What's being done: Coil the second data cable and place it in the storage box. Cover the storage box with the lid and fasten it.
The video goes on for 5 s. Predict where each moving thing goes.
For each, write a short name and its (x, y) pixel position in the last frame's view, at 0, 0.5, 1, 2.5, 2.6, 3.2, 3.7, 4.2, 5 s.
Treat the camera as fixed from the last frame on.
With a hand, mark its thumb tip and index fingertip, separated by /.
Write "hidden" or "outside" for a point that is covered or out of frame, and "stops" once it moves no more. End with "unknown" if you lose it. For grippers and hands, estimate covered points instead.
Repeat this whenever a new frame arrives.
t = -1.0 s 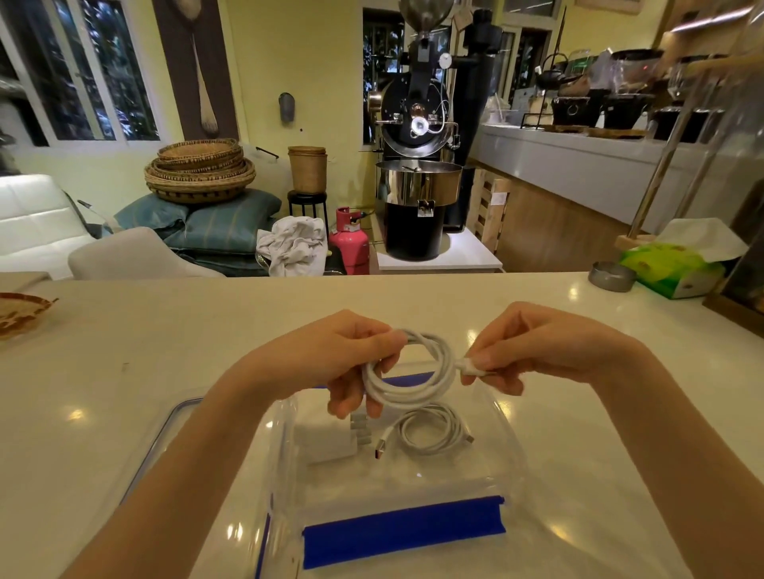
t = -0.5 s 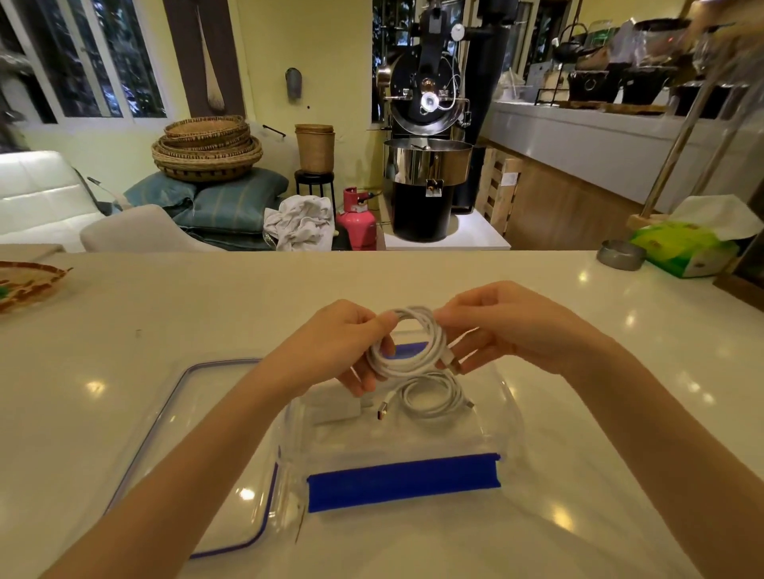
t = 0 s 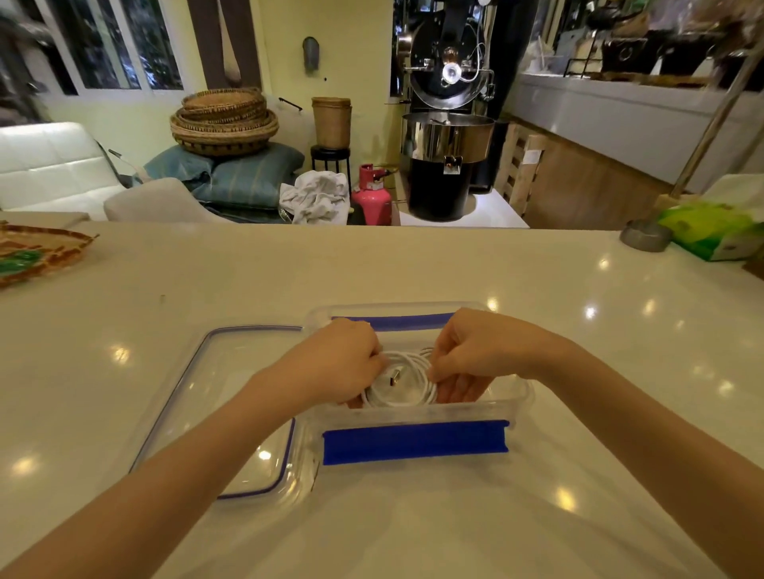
coiled white data cable: (399, 380) (396, 388) (389, 386) (382, 385) stops
clear plastic lid with blue seal: (224, 408) (224, 408) (224, 408) (218, 258) (293, 236) (424, 343) (414, 352) (412, 357) (417, 366)
left hand: (391, 352)/(374, 381) (372, 376)/(367, 370) (378, 365)/(362, 362) (182, 252)/(159, 201) (255, 275)/(242, 227) (422, 420)/(424, 392) (402, 428)/(400, 379) (409, 463)/(392, 379) (395, 427)/(398, 369)
right hand: (427, 377)/(428, 387) (414, 381)/(419, 390) (396, 355)/(410, 364) (341, 200)/(333, 197) (394, 193)/(373, 198) (501, 324)/(500, 284) (491, 328)/(488, 297) (453, 472)/(444, 383) (474, 419)/(451, 368)

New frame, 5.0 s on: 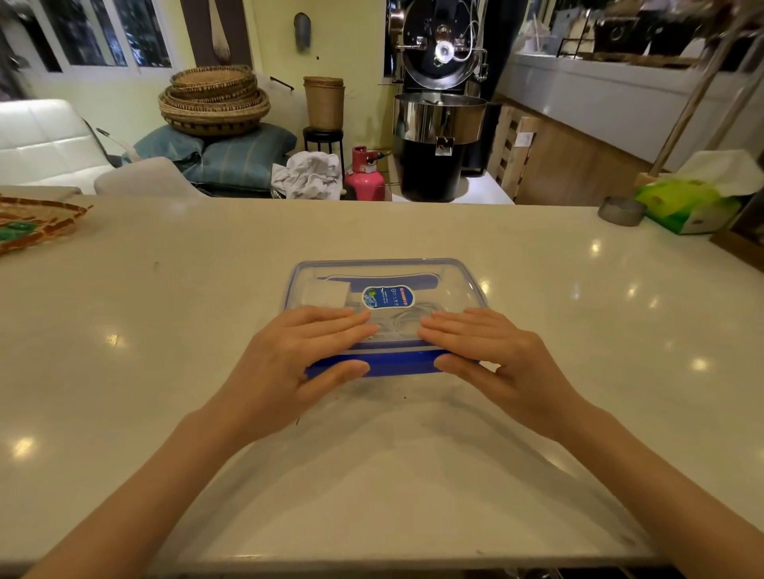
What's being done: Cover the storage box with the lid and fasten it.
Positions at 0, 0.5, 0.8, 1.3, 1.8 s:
left hand: (369, 360)/(375, 316) (360, 327)/(373, 312) (335, 264)/(340, 254) (338, 261)/(345, 277) (329, 259)/(341, 255)
right hand: (439, 354)/(422, 314) (433, 326)/(421, 317) (420, 259)/(415, 239) (420, 264)/(414, 279) (422, 260)/(417, 256)

